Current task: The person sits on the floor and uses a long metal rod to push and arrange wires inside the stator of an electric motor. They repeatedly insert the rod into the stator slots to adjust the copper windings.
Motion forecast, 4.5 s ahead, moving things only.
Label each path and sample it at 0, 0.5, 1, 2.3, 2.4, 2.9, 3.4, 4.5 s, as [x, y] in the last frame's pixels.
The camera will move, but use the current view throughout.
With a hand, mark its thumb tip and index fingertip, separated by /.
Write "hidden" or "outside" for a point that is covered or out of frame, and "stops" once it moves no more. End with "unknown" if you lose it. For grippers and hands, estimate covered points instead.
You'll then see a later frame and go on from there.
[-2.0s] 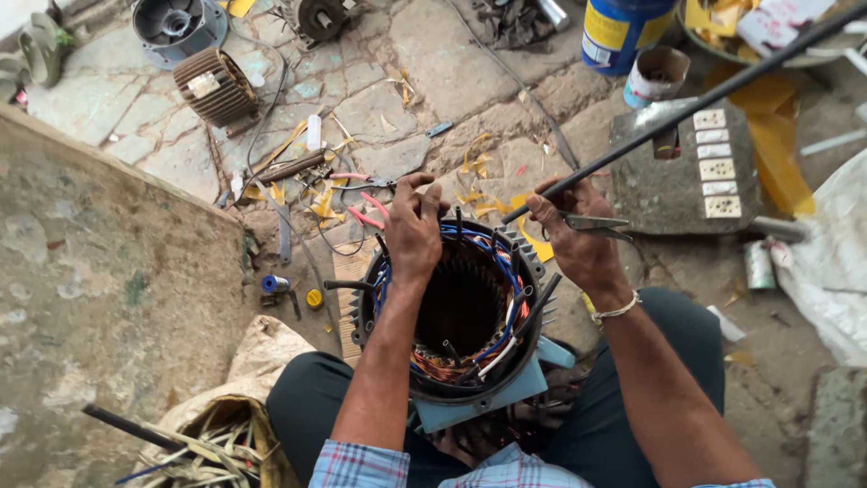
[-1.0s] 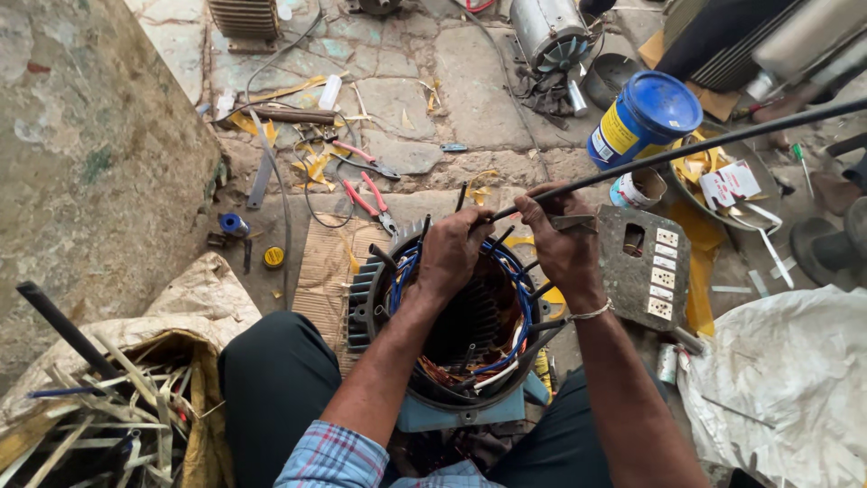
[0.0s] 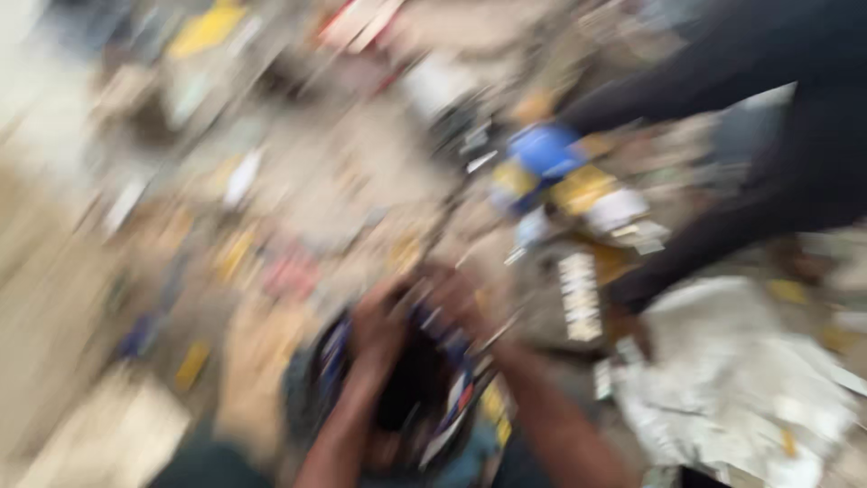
long black sleeving rod: [444, 217] [451, 34] [490, 88] [444, 200] [441, 201] [465, 184] [407, 171] [324, 130]
metal scissors: hidden hidden [406, 287] [402, 287] [401, 288] [409, 296] [408, 283] [404, 355]
left hand: [413, 290]/[412, 277] [414, 282]/[416, 269] [409, 296]/[401, 284] [386, 321]/[378, 267] [387, 321]/[378, 267] [408, 315]/[389, 272] [406, 308]/[396, 284] [393, 279]/[385, 272]
right hand: [418, 277]/[423, 260] [403, 278]/[414, 262] [420, 279]/[396, 262] [405, 291]/[411, 287] [405, 292]/[410, 288] [410, 290]/[405, 286] [397, 294]/[400, 280] [409, 400]/[405, 360]

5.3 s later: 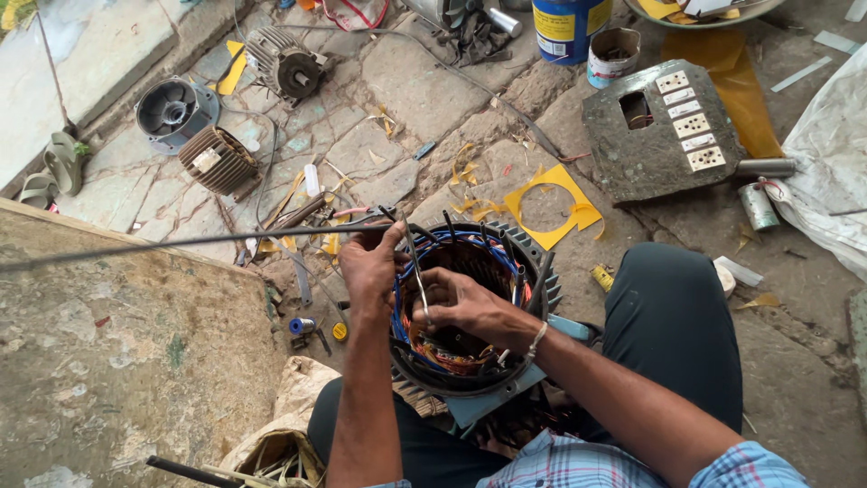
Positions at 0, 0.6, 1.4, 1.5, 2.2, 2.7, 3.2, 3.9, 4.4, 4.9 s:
long black sleeving rod: [190, 241] [200, 239] [179, 247] [199, 248] [440, 149] [534, 39] [537, 44] [542, 46] [516, 22] [507, 25]
metal scissors: [419, 282] [416, 255] [423, 260] [423, 261] [469, 197] [505, 145] [506, 154] [497, 169] [479, 175] [474, 165]
left hand: [401, 227]/[392, 226] [405, 223]/[402, 219] [406, 228]/[403, 227] [402, 228]/[400, 229] [436, 226]/[435, 212] [449, 209]/[446, 195] [457, 204]/[458, 206] [455, 219]/[454, 205] [449, 220]/[449, 208] [463, 239]/[452, 231]
right hand: [417, 316]/[408, 289] [411, 291]/[402, 269] [419, 289]/[404, 265] [421, 297]/[407, 270] [429, 208]/[419, 192] [448, 156]/[460, 150] [451, 169]/[462, 161] [446, 185]/[456, 179] [438, 193]/[445, 185] [437, 184]/[447, 179]

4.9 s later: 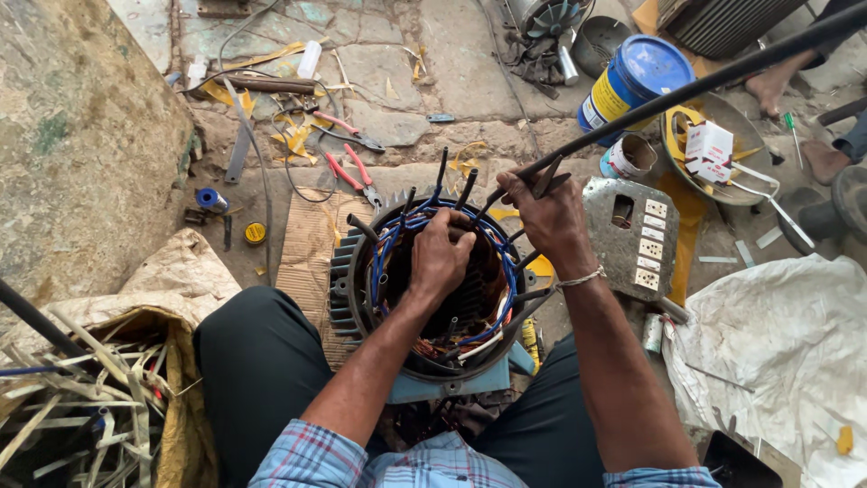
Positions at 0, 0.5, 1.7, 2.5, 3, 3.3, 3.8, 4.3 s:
long black sleeving rod: [673, 98] [665, 112] [618, 32] [580, 94] [591, 14] outside outside outside
metal scissors: [545, 183] [538, 182] hidden [507, 189] [484, 199] [484, 208] [488, 220] [549, 256]
left hand: [472, 235]/[464, 220] [479, 237]/[470, 212] [495, 210]/[490, 204] [471, 237]/[458, 218] [478, 230]/[466, 215] [479, 233]/[470, 224] [484, 220]/[473, 204] [492, 195]/[479, 185]
right hand: [502, 176]/[506, 177] [497, 175]/[502, 182] [507, 195]/[508, 152] [485, 209]/[485, 203] [482, 208]/[480, 198] [481, 208]/[481, 203] [497, 210]/[480, 190] [519, 263]/[515, 251]

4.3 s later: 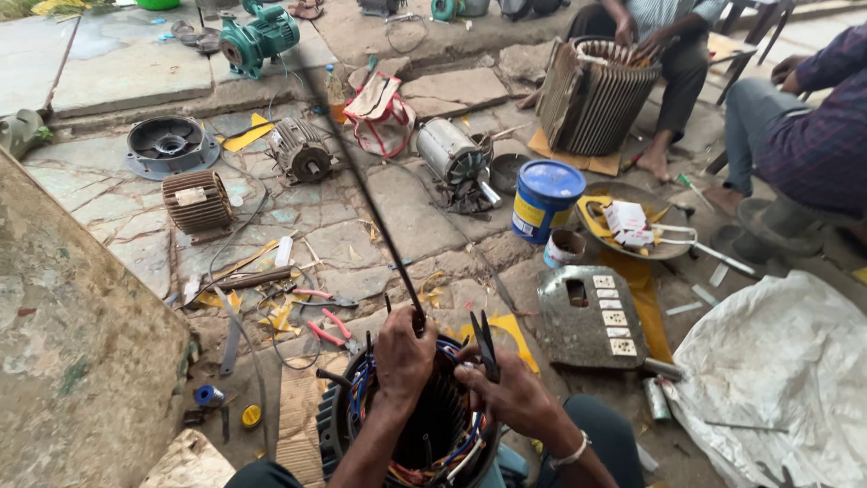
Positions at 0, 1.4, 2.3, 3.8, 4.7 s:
long black sleeving rod: [355, 176] [224, 342] [228, 285] [215, 288] [554, 270]
metal scissors: [488, 355] [437, 392] [423, 355] [423, 364] [536, 329]
left hand: [432, 319]/[420, 314] [412, 333]/[409, 324] [412, 335]/[411, 329] [405, 332]/[403, 327] [464, 344]/[460, 337]
right hand: [465, 369]/[461, 359] [436, 453]/[425, 412] [411, 393]/[405, 369] [417, 409]/[411, 374] [501, 303]/[506, 302]

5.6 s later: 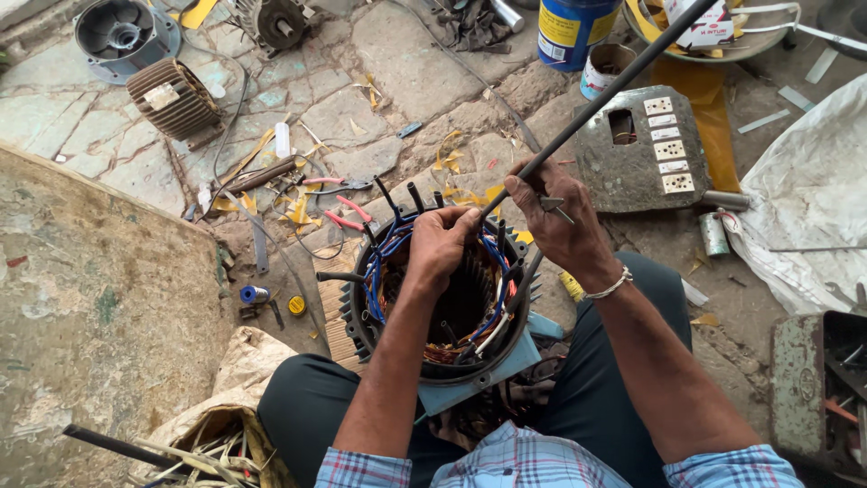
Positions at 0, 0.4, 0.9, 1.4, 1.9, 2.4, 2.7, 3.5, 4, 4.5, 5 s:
long black sleeving rod: [603, 100] [540, 93] [483, 100] [454, 96] [483, 94] [486, 91] [505, 54] [324, 80] [309, 123] [307, 169] [290, 181]
metal scissors: [553, 206] [531, 199] [491, 206] [498, 212] [477, 216] [481, 211] [484, 211] [527, 325] [474, 305] [466, 294] [456, 254]
left hand: [478, 213]/[480, 213] [478, 215]/[481, 210] [477, 230]/[477, 211] [486, 219]/[487, 206] [481, 217]/[481, 205] [480, 226]/[478, 214] [484, 222]/[483, 207] [461, 214]/[454, 209] [461, 214]/[455, 207] [449, 216]/[445, 210] [451, 218]/[447, 213]
right hand: [509, 180]/[514, 177] [492, 185]/[500, 179] [477, 203]/[485, 192] [477, 205]/[484, 186] [476, 205]/[485, 192] [475, 211]/[488, 199] [479, 202]/[493, 186] [510, 354]/[507, 321] [481, 364]/[468, 314] [463, 337]/[450, 305] [440, 290]/[440, 258]

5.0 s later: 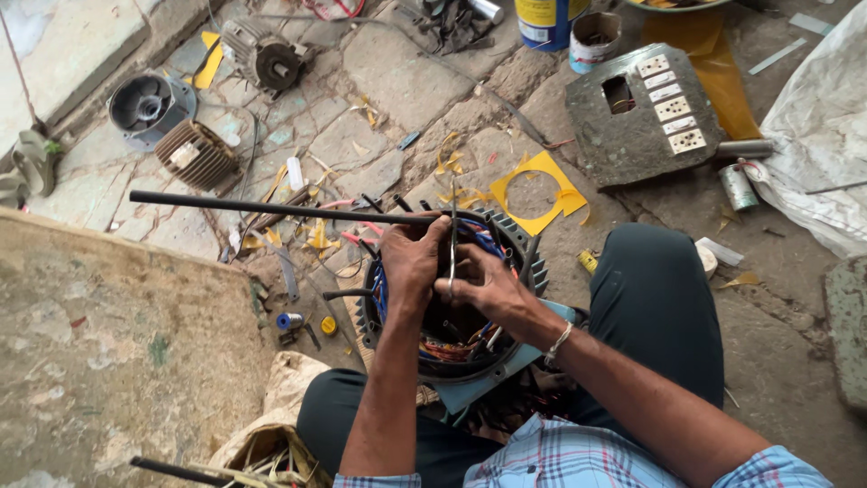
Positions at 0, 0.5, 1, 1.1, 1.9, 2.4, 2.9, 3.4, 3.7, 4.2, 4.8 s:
long black sleeving rod: [287, 210] [300, 218] [299, 210] [280, 208] [383, 99] [452, 1] [440, 6] outside [381, 8] [392, 13] outside
metal scissors: [452, 251] [458, 255] [460, 251] [464, 247] [412, 129] [423, 144] [422, 150] [410, 162] [392, 166] [391, 168] [424, 127]
left hand: [444, 218]/[440, 213] [445, 216]/[443, 213] [442, 221]/[437, 216] [428, 218]/[424, 214] [367, 185]/[354, 168] [383, 183]/[391, 185] [381, 195]/[385, 181] [391, 195]/[386, 183] [387, 188]/[381, 177] stops
right hand: [440, 288]/[440, 258] [449, 295]/[441, 261] [455, 291]/[446, 260] [456, 293]/[450, 259] [360, 138]/[365, 133] [375, 152]/[379, 146] [375, 159]/[383, 155] [369, 171]/[374, 163] [359, 175]/[364, 167] [357, 173]/[361, 164] [368, 136]/[373, 130]

